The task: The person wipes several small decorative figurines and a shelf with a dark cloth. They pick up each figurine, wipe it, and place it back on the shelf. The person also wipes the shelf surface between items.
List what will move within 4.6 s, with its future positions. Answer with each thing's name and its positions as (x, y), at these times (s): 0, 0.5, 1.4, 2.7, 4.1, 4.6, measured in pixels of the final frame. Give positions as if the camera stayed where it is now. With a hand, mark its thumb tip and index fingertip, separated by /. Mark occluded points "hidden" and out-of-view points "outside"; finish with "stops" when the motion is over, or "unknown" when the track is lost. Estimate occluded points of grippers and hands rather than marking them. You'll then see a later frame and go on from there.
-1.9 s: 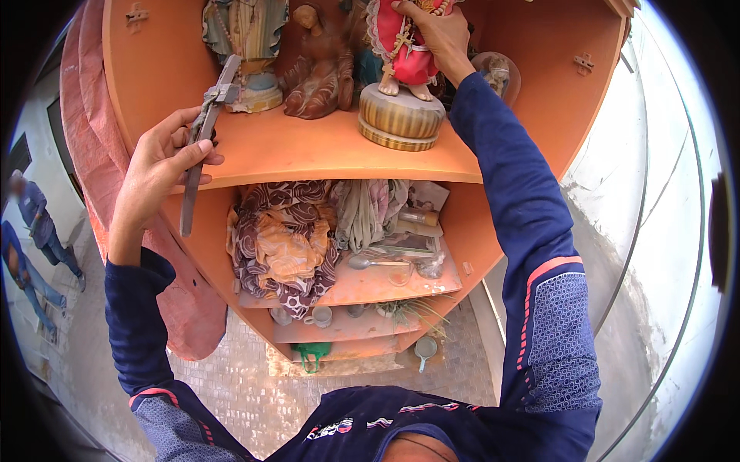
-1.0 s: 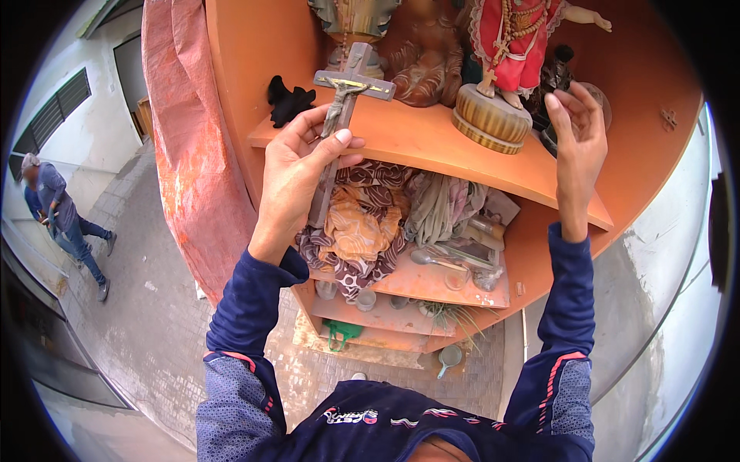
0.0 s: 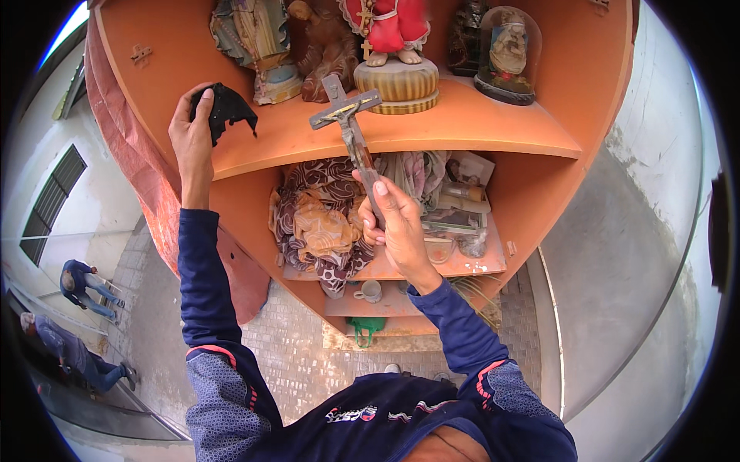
wooden crucifix: (351, 133) (362, 116) (346, 130) (472, 47) hidden hidden
black cloth: (227, 109) (331, 122) (376, 145) (436, 162) (228, 279) (220, 280)
left hand: (215, 91)/(218, 85) (318, 98)/(316, 84) (343, 147)/(346, 126) (404, 131)/(427, 125) (201, 273)/(208, 256) (189, 272)/(202, 258)
right hand: (380, 181)/(354, 175) (387, 169)/(362, 157) (390, 191)/(388, 152) outside outside outside

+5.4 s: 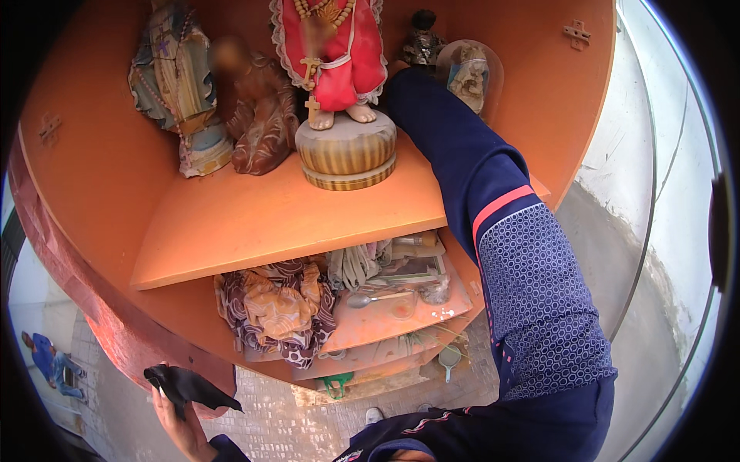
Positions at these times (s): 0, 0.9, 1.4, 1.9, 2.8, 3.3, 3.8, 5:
black cloth: (190, 387) (181, 386) (153, 327) (167, 347) (158, 238) (272, 209) (509, 173) (509, 173)
figurine in a glass dome: (469, 79) (469, 79) (469, 79) (464, 99) (459, 107) (462, 99) stops
left hand: (157, 393)/(155, 366) (150, 394)/(147, 370) (119, 336)/(106, 306) (128, 347)/(123, 316) (117, 216)/(109, 183) (214, 216)/(227, 179) (378, 90)/(382, 89) (343, 101)/(336, 95)
right hand: (370, 68)/(379, 72) (375, 66)/(386, 63) outside (444, 75)/(504, 61) (452, 112)/(494, 91) (558, 248)/(555, 240) (523, 329)/(518, 333) (505, 356)/(504, 358)

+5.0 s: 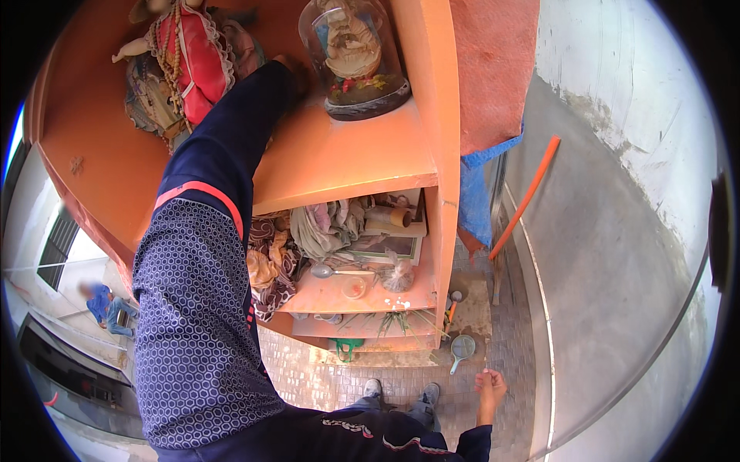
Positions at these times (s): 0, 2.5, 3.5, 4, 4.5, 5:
figurine in a glass dome: (354, 55) (354, 55) (354, 55) (354, 55) (367, 43) (355, 65)
left hand: (304, 80)/(304, 74) (305, 144)/(312, 97) (288, 347)/(290, 343) (208, 245)/(199, 181) (363, 78)/(353, 50) (361, 75)/(370, 71)
right hand: (486, 371)/(485, 373) (493, 400)/(491, 401) (343, 366)/(346, 354) (287, 59)/(353, 5) (359, 50)/(384, 48) (325, 42)/(382, 32)

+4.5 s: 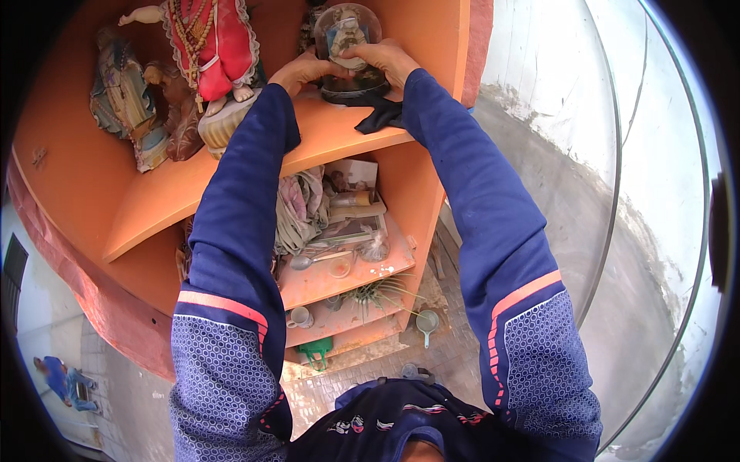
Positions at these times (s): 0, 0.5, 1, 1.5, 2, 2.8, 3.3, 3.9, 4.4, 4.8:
figurine in a glass dome: (349, 49) (345, 64) (355, 37) (349, 55) (352, 53) (340, 71) (342, 57) (246, 139) (149, 200) (130, 182)
left hand: (353, 74)/(331, 55) (351, 72)/(347, 71) (371, 67)/(327, 53) (360, 77)/(349, 72) (363, 65)/(362, 61) (353, 54)/(340, 58) (351, 28)/(340, 30) (250, 97)/(255, 73) (130, 168)/(131, 158) (114, 176)/(119, 166)
right hand: (344, 54)/(356, 54) (334, 43)/(364, 41) (343, 44)/(358, 45) (341, 62)/(363, 57) (341, 51)/(352, 57) (343, 40)/(363, 50) (340, 10)/(346, 11) (215, 83)/(243, 67) (113, 160)/(136, 133) (103, 169)/(133, 140)

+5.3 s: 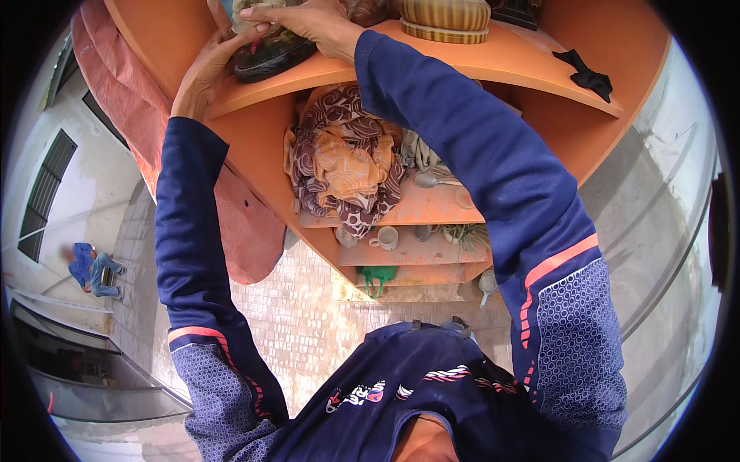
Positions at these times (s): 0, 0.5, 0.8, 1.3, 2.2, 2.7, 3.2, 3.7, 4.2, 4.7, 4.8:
black cloth: (587, 76) (587, 76) (587, 76) (587, 79) (483, 47) (493, 50) (498, 53) (497, 53) stops
figurine in a glass dome: (264, 32) (261, 17) stops
dark caped figurine with green rosary: (516, 12) (516, 12) (516, 12) (516, 12) outside outside outside (507, 8) (506, 9) outside outside
left hand: (260, 29)/(254, 24) (255, 29)/(206, 30) (514, 49)/(510, 23) (591, 89)/(577, 59) (477, 59)/(476, 33) (483, 63)/(489, 39) (484, 65)/(493, 40) (482, 62)/(491, 39) (476, 61)/(484, 37) stops
right hand: (246, 13)/(283, 0) (343, 28)/outside (538, 226)/(519, 199) (559, 311)/(554, 312) outside outside outside outside outside outside outside

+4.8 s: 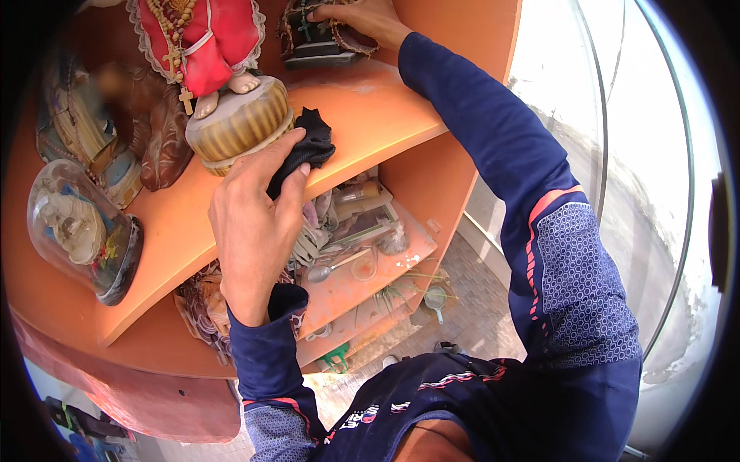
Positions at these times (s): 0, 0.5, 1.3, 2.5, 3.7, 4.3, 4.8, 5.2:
black cloth: (308, 146) (304, 146) (318, 118) (276, 80) (322, 54) (310, 63) hidden hidden
dark caped figurine with green rosary: (324, 28) (404, 29) (603, 200) (597, 247) (600, 254) (601, 260) (604, 264) (600, 254)
left hand: (298, 171)/(292, 136) (295, 171)/(288, 138) (339, 72)/(312, 62) (281, 65)/(278, 70) (316, 33)/(317, 24) (312, 66)/(304, 71) (329, 61)/(321, 60) (339, 67)/(330, 68)
right hand: (318, 13)/outside (414, 21)/outside (610, 225)/(617, 199) (589, 260)/(602, 248) (592, 266)/(604, 258) (592, 271)/(602, 264) (595, 276)/(608, 268) (593, 269)/(604, 259)

